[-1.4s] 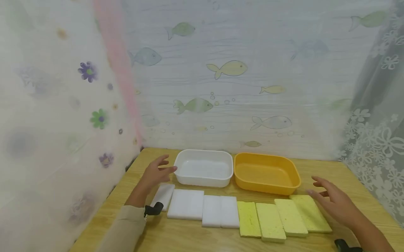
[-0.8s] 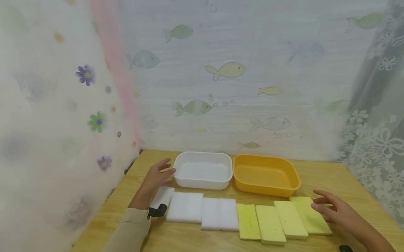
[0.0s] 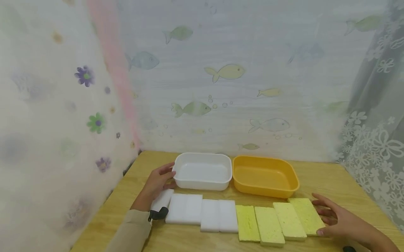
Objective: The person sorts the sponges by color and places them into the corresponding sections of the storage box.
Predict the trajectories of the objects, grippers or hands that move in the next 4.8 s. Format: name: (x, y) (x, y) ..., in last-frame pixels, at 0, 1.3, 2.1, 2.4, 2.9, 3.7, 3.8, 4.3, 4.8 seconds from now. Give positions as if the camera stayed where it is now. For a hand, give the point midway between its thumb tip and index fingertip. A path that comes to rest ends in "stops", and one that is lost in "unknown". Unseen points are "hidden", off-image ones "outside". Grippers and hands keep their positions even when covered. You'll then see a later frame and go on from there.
thin yellow sponge: (308, 216) (308, 216) (310, 216) (312, 211) (314, 209) (289, 186) (285, 184) (260, 174) (239, 170)
right hand: (311, 207) (311, 211) (315, 210) (317, 207) (318, 202) (292, 184) (287, 181) (262, 173) (238, 169)

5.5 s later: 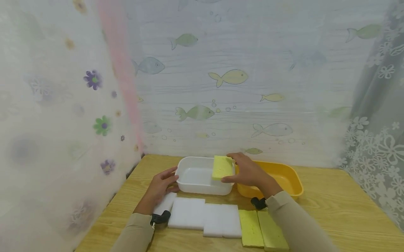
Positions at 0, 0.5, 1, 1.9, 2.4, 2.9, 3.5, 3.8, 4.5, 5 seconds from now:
thin yellow sponge: (223, 169) (209, 169) (199, 174) stops
right hand: (223, 167) (210, 169) (199, 165) (217, 167) (231, 174) (243, 183) (262, 190) (271, 196) (289, 212) (292, 213)

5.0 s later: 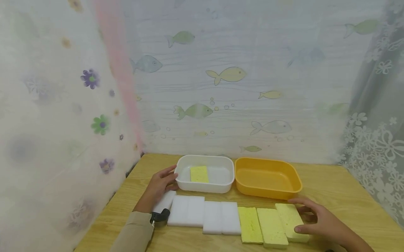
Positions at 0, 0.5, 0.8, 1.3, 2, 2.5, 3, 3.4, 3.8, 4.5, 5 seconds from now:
thick pale yellow sponge: (291, 222) (291, 222) (291, 222) (291, 222) (292, 222) (292, 219) (292, 218) (292, 216) (291, 214) (281, 206) (270, 191)
right hand: (291, 210) (292, 212) (292, 214) (292, 214) (294, 215) (295, 212) (295, 211) (294, 210) (295, 208) (287, 201) (274, 188)

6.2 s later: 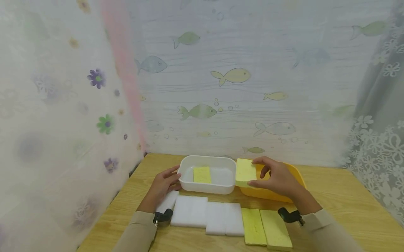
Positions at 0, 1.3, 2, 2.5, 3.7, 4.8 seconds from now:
thick pale yellow sponge: (246, 172) (226, 164) (219, 169) (217, 170) (223, 177) (223, 177)
right hand: (249, 174) (227, 165) (220, 168) (218, 169) (224, 171) (248, 192)

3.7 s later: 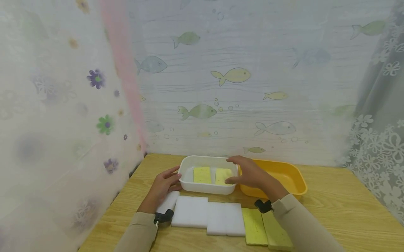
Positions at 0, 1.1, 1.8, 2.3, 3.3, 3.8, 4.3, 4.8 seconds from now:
thick pale yellow sponge: (276, 231) (276, 231) (276, 231) (276, 231) (278, 229) (278, 229) (278, 227) (275, 221)
right hand: (224, 171) (249, 192) (271, 209) (275, 212) (276, 221) (276, 222) (277, 219) (275, 214)

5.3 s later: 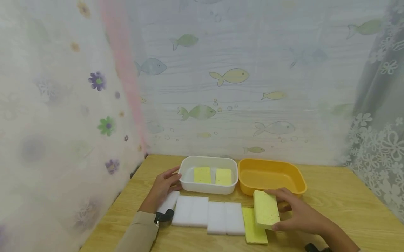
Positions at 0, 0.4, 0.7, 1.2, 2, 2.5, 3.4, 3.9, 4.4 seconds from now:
thick pale yellow sponge: (266, 209) (258, 199) (253, 193) (242, 184) (229, 171) (226, 167) (223, 173) stops
right hand: (267, 206) (259, 197) (253, 191) (244, 182) (232, 169) (227, 166) (228, 167) (233, 171) (244, 181)

